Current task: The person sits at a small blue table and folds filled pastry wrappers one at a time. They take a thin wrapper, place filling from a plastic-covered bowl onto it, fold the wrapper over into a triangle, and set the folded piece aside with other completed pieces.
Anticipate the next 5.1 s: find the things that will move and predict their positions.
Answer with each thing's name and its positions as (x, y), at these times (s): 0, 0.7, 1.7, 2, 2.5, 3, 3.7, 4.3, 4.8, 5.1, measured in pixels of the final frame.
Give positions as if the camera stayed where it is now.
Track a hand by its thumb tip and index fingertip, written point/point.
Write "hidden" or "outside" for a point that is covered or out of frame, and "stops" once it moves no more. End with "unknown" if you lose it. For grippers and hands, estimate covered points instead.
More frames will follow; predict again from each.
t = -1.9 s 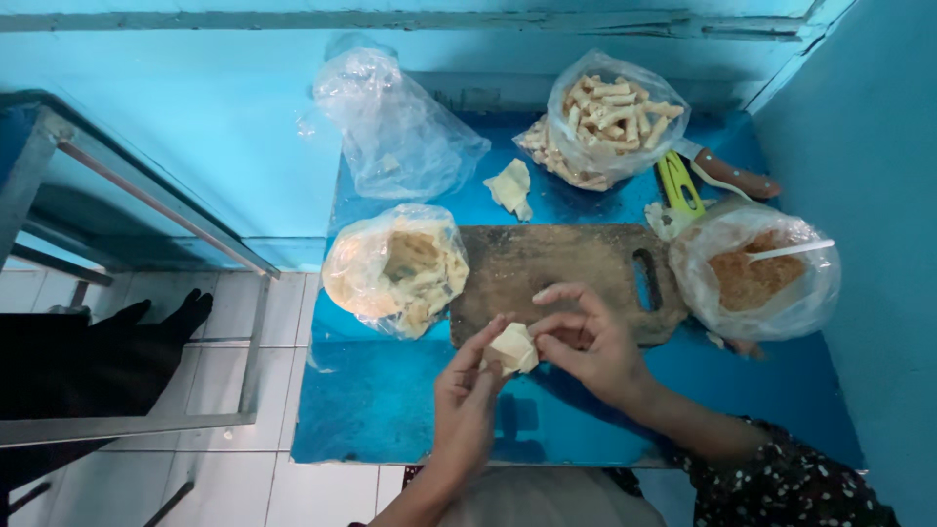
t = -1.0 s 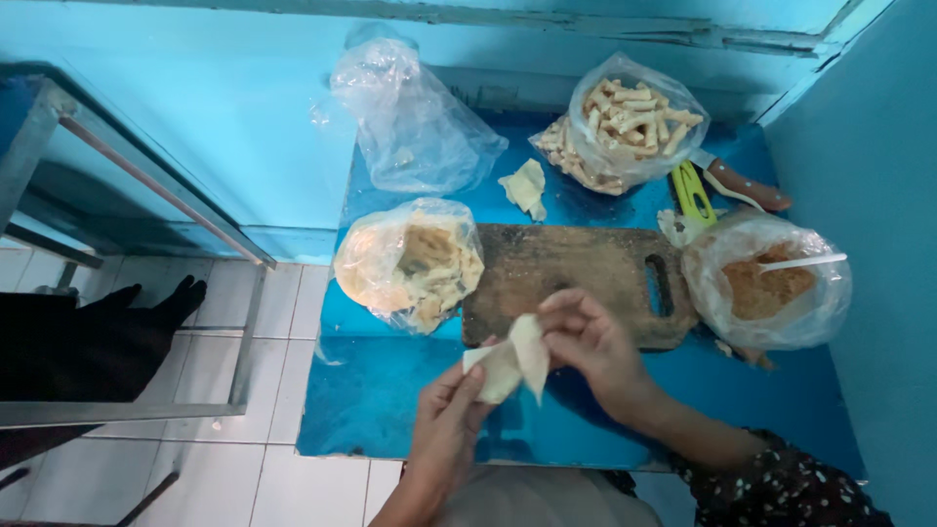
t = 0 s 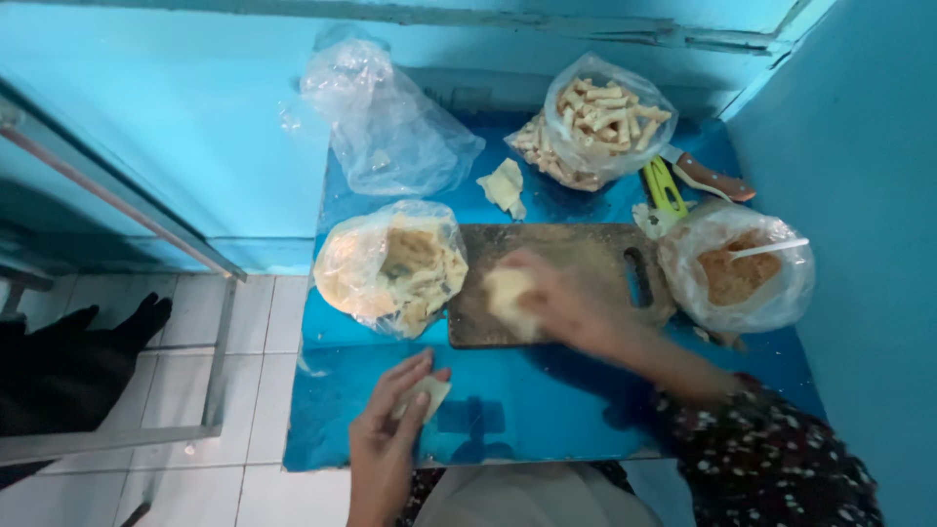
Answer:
thin pale pastry wrapper: (511, 299) (617, 243) (611, 186) (563, 259) (341, 405) (474, 348) (741, 364) (576, 265) (573, 185) (571, 149)
thin pale pastry wrapper: (511, 299) (617, 243) (611, 186) (563, 259) (341, 405) (474, 348) (741, 364) (576, 265) (573, 185) (571, 149)
small pale pastry wrapper piece: (426, 397) (439, 411) (425, 410) (412, 397) (288, 372) hidden hidden hidden hidden hidden
left hand: (424, 397)/(430, 364) (435, 406)/(451, 386) (418, 405)/(437, 385) (401, 393)/(417, 367) (285, 375)/(284, 345) (419, 341)/(413, 312) (488, 329)/(514, 290) (424, 273)/(441, 251) (457, 225)/(456, 210) (451, 238)/(453, 223)
right hand: (520, 299)/(508, 262) (616, 235)/(616, 224) (619, 208)/(619, 202) (555, 249)/(554, 242) (384, 425)/(379, 422) (505, 398)/(487, 391) (765, 361)/(760, 344) (629, 272)/(617, 259) (517, 162)/(514, 154) (580, 174)/(570, 163)

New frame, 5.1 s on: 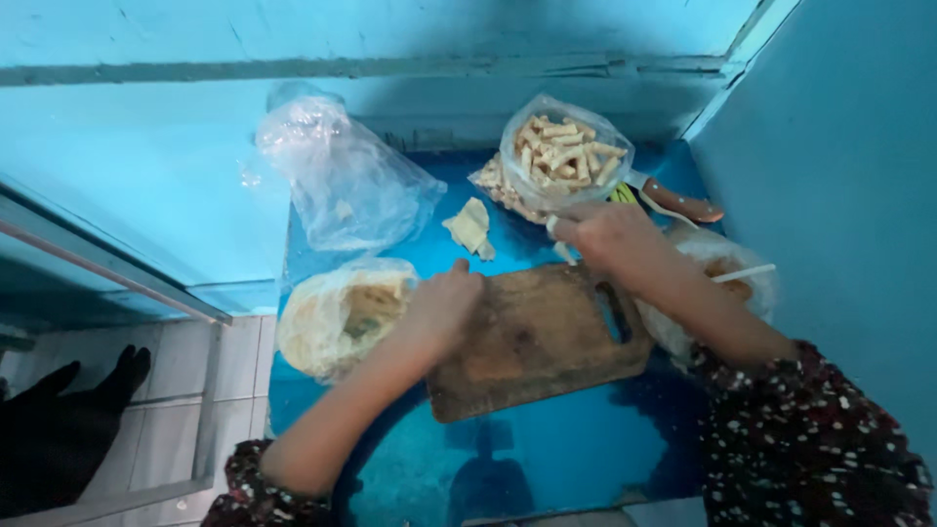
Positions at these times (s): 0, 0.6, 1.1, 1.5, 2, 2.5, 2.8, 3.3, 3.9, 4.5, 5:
thin pale pastry wrapper: (559, 234) (418, 371) (425, 366) (395, 401) (619, 367) (597, 241) (521, 261) (522, 287) (420, 350) (434, 390) (472, 305)
thin pale pastry wrapper: (559, 234) (423, 367) (432, 361) (398, 396) (618, 364) (597, 239) (523, 259) (525, 286) (430, 346) (448, 389) (469, 426)
left hand: (471, 305)/(471, 292) (439, 427)/(401, 396) (410, 400)/(386, 377) (365, 376)/(343, 350) (405, 420)/(401, 398) (402, 445)/(419, 426) (438, 454)/(453, 441) (411, 447)/(425, 432) (392, 328)/(446, 307) (460, 406)/(476, 369) (449, 425)/(481, 384)
right hand: (568, 253)/(559, 244) (468, 376)/(457, 370) (472, 394)/(455, 391) (437, 443)/(428, 433) (650, 376)/(630, 364) (598, 256)/(604, 234) (530, 245)/(529, 238) (528, 265)/(522, 257) (464, 318)/(428, 256) (474, 407)/(467, 388) (507, 276)/(500, 278)

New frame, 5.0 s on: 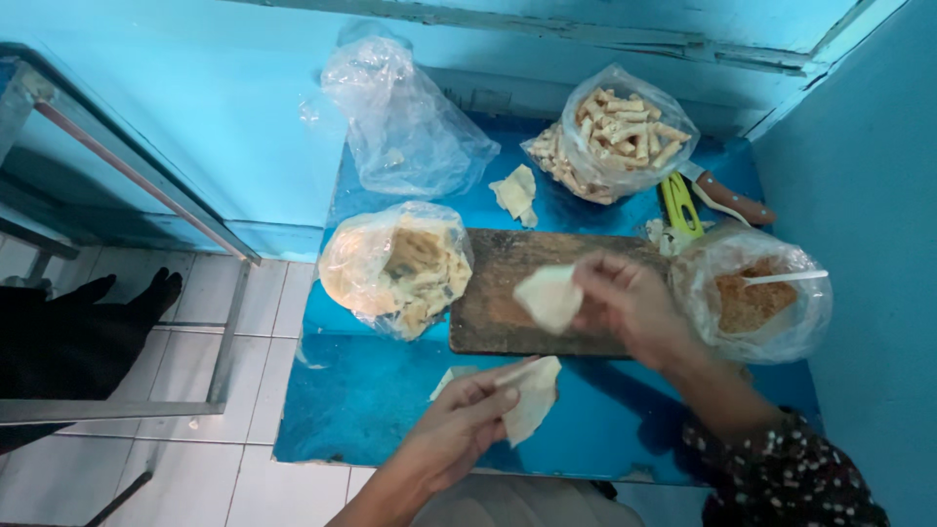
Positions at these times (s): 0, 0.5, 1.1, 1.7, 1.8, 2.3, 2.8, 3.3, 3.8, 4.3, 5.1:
thin pale pastry wrapper: (549, 296) (491, 276) stops
thin pale pastry wrapper: (530, 397) (473, 385) (495, 370) (506, 321) (524, 323) (484, 312) (493, 319) (505, 316) (506, 306) stops
left hand: (517, 392)/(543, 364) (462, 392)/(479, 347) (478, 385)/(498, 332) (458, 330)/(503, 327) (467, 344)/(491, 322) (451, 359)/(452, 331) (467, 373)/(473, 330) (478, 358)/(480, 321) (499, 357)/(502, 307) (507, 349)/(506, 309) (490, 335)/(491, 289)
right hand: (577, 275)/(569, 276) (517, 307)/(507, 287) (530, 290)/(529, 268) (539, 326)/(533, 306) (548, 313)/(541, 294) (508, 356)/(488, 327) (538, 319)/(539, 296) (534, 326)/(535, 295) (539, 284)/(489, 266) (449, 237)/(440, 242) (538, 273)/(516, 243)

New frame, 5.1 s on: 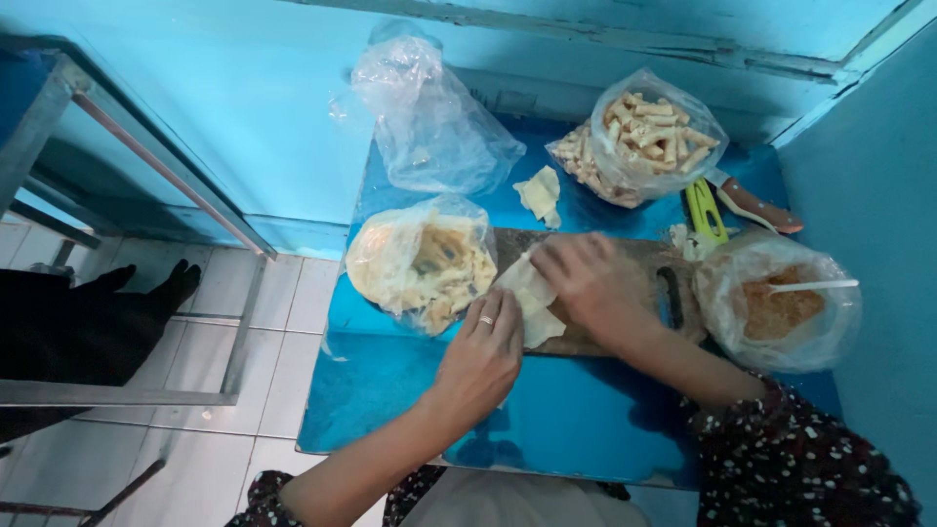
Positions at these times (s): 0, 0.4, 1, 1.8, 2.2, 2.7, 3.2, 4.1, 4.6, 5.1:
thin pale pastry wrapper: (540, 324) (540, 324) (540, 324) (540, 324) (540, 324) (540, 324) (540, 324) (540, 324) (534, 306) (523, 308)
left hand: (507, 343)/(509, 298) (510, 345)/(510, 300) (511, 346)/(511, 299) (495, 334)/(501, 308) (460, 333)/(454, 318) (475, 322)/(465, 308) (486, 323)/(475, 316) (477, 326)/(479, 312) (486, 321)/(498, 293) (493, 312)/(502, 296)
right hand: (557, 283)/(535, 253) (544, 285)/(519, 255) (559, 317)/(529, 292) (760, 312)/(776, 279) (728, 324)/(719, 276) (770, 282)/(814, 237) (510, 317)/(519, 265) (555, 318)/(558, 273) (553, 309)/(544, 270) (541, 303)/(546, 256)

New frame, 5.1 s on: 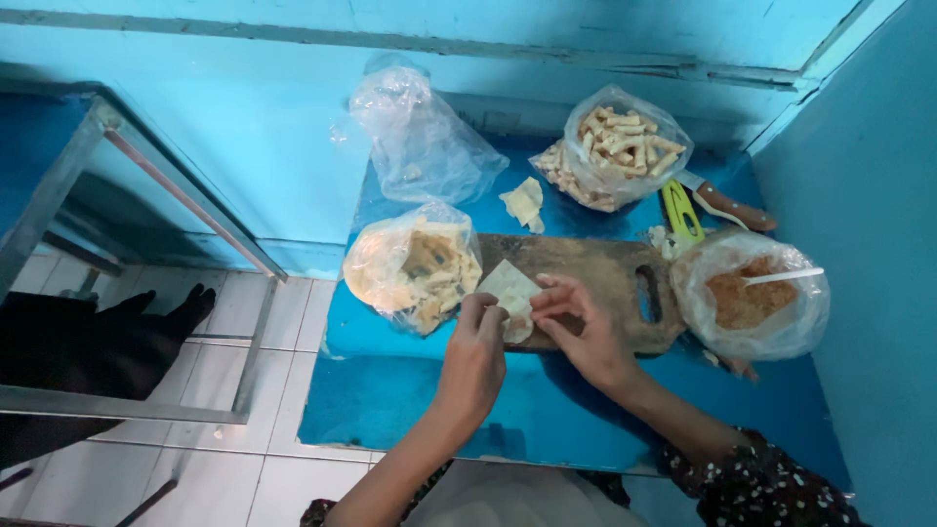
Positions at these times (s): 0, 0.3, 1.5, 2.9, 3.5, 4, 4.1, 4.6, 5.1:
thin pale pastry wrapper: (515, 324) (512, 318) (502, 321) (500, 306) (502, 296) (503, 284) (503, 282) (504, 270) (518, 252)
left hand: (495, 331)/(502, 316) (496, 331)/(497, 324) (493, 338)/(486, 331) (489, 318)/(490, 309) (483, 306)/(495, 280) (488, 314)/(508, 294) (488, 320)/(503, 300) (486, 327)/(501, 308) (490, 328)/(497, 308)
right hand: (540, 321)/(543, 278) (529, 321)/(530, 294) (510, 333)/(520, 325) (513, 329)/(517, 305) (513, 300)/(516, 280) (511, 285)/(508, 262) (509, 277)/(508, 256) (516, 286)/(506, 270) (534, 261)/(533, 231)

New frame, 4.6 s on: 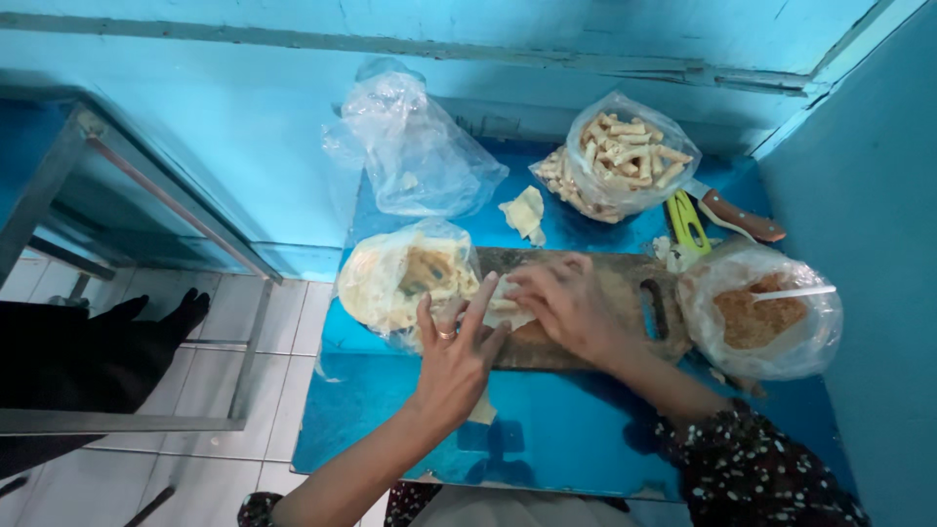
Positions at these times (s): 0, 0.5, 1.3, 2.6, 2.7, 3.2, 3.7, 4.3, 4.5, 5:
thin pale pastry wrapper: (508, 290) (521, 269) hidden hidden hidden hidden hidden hidden hidden hidden
left hand: (490, 344)/(504, 325) (493, 345)/(501, 325) (508, 350)/(524, 314) (493, 321)/(478, 310) (490, 321)/(481, 313) (478, 326)/(475, 315) (492, 320)/(490, 312) (492, 321)/(506, 296) (496, 320)/(501, 301) (496, 316)/(492, 303)
right hand: (520, 303)/(510, 288) (538, 277)/(537, 244) (745, 321)/(752, 285) (523, 312)/(525, 267) (511, 316)/(510, 284) (542, 310)/(531, 285) (538, 306)/(532, 268) (533, 301)/(541, 260) (528, 307)/(538, 267) (527, 309)/(535, 273)

